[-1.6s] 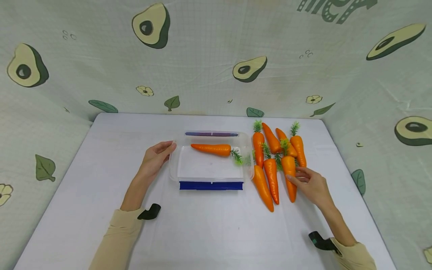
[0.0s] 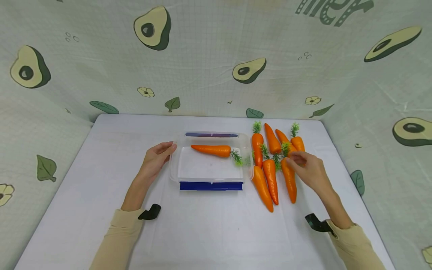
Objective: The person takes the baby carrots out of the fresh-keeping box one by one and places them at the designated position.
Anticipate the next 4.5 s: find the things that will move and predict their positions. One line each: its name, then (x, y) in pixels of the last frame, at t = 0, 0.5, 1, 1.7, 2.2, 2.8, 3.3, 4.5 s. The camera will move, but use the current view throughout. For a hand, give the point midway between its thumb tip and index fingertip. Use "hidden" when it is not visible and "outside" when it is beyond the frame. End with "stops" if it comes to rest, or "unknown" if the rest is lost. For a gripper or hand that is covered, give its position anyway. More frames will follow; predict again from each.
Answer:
orange toy carrot with green leaves: (216, 151) (216, 151) (216, 151) (216, 151) (216, 151) (215, 150) (215, 151) (248, 128)
right hand: (291, 159) (278, 150) (259, 143) (234, 143) (224, 149) (220, 152) (220, 153) (255, 134)

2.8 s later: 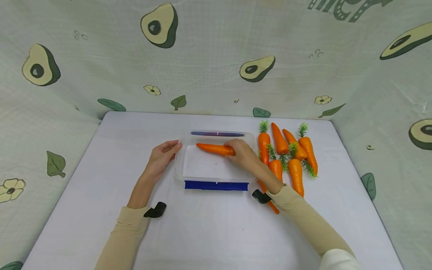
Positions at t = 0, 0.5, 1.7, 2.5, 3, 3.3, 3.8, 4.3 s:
orange toy carrot with green leaves: (221, 150) (221, 150) (255, 129) (293, 135) (313, 144) (320, 151) (327, 161) (325, 166)
right hand: (226, 152) (226, 153) (262, 135) (303, 143) (322, 152) (329, 159) (336, 170) (334, 173)

